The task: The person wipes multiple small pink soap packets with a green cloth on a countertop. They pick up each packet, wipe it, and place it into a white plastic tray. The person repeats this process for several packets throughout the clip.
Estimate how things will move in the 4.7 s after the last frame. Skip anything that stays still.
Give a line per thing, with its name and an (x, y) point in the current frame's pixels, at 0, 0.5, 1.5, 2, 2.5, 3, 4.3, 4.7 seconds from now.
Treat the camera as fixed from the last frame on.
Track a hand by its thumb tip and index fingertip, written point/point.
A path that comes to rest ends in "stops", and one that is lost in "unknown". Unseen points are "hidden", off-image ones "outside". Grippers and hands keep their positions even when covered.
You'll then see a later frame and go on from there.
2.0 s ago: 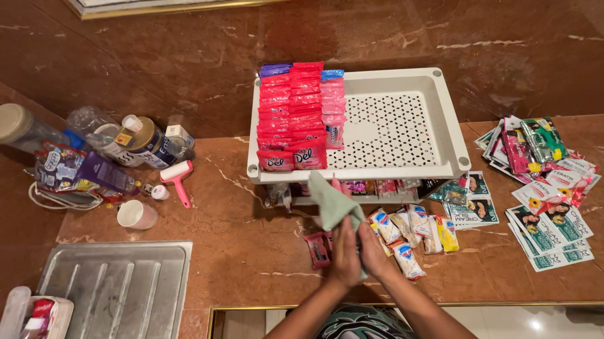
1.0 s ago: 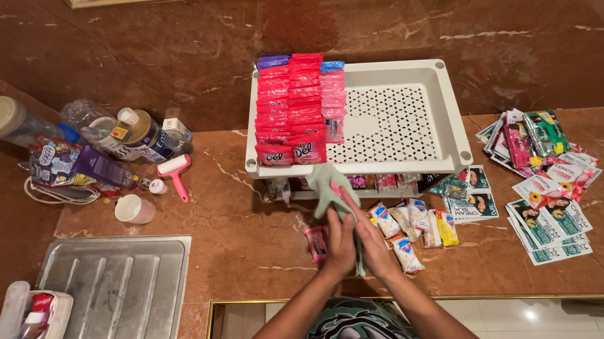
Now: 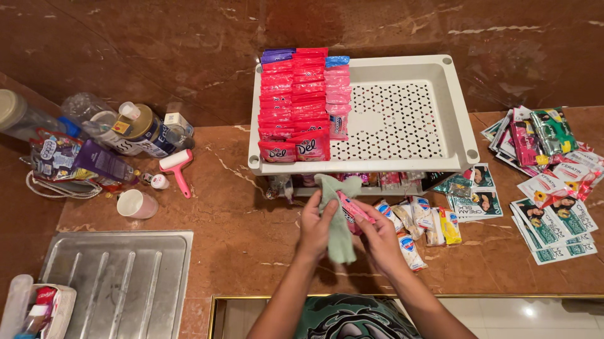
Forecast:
green cloth: (338, 218) (332, 213) (341, 221) (338, 218) (338, 221) (343, 219) (334, 222) (331, 197)
small pink soap packet: (353, 213) (355, 215) (355, 205) (358, 215) (359, 207) (360, 205) (361, 212) (375, 191)
left hand: (335, 202)/(335, 191) (335, 204)/(331, 193) (334, 198)/(336, 190) (330, 191)/(332, 183) (336, 199)/(335, 188) (338, 203)/(339, 189) (328, 192)/(328, 185) (330, 206)/(329, 192)
right hand: (357, 217)/(349, 203) (359, 218)/(351, 205) (360, 216)/(353, 202) (355, 220)/(349, 206) (361, 216)/(354, 203) (364, 213)/(356, 201) (360, 218)/(353, 204) (380, 204)/(380, 187)

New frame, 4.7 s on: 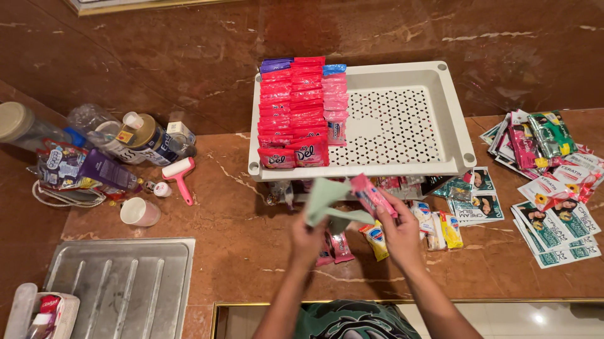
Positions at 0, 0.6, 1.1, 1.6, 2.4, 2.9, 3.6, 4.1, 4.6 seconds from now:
green cloth: (329, 204) (351, 213) (346, 212) (345, 215) (305, 227) (262, 218) (264, 228) (274, 225) (284, 222)
small pink soap packet: (373, 197) (362, 199) (341, 192) (336, 196) (322, 234) (353, 183) (339, 132) (335, 136) (335, 136)
left hand: (328, 213)/(327, 199) (360, 239)/(361, 203) (345, 219)/(337, 194) (345, 219)/(336, 196) (289, 203)/(289, 194) (256, 224)/(263, 204) (256, 231)/(259, 214) (258, 227)/(265, 210) (284, 232)/(276, 213)
right hand: (378, 210)/(377, 193) (376, 226)/(366, 191) (366, 228)/(349, 192) (361, 231)/(344, 196) (322, 249)/(322, 237) (352, 196)/(357, 190) (336, 142)/(349, 127) (338, 147)/(349, 136) (331, 247)/(343, 229)

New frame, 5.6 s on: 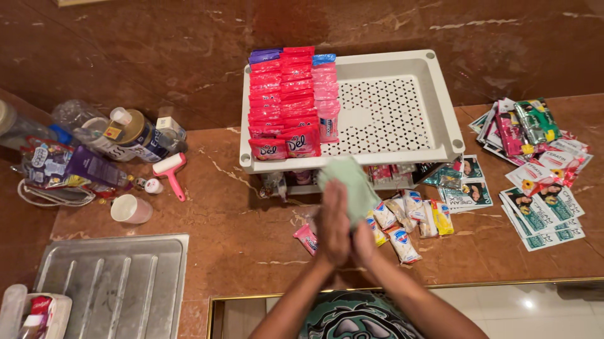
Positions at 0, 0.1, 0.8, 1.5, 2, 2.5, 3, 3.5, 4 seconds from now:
green cloth: (351, 188) (338, 181) (357, 206) (370, 205) (364, 206) (362, 202) (374, 201) (372, 202) (384, 208)
small pink soap packet: (333, 227) (333, 226) (373, 218) (377, 228) (375, 226) (377, 226) (387, 230) (392, 229) (391, 222)
left hand: (341, 216)/(339, 184) (324, 198)/(319, 169) (358, 218)/(349, 197) (364, 202)/(349, 179) (353, 202)/(341, 180) (352, 192)/(341, 173) (364, 198)/(355, 175) (362, 203)/(352, 181) (375, 206)/(358, 180)
right hand: (352, 214)/(341, 200) (345, 225)/(336, 211) (364, 229)/(367, 203) (382, 236)/(374, 216) (384, 238)/(374, 213) (387, 241)/(377, 215) (388, 239)/(378, 211) (393, 235)/(382, 208) (396, 232)/(385, 204)

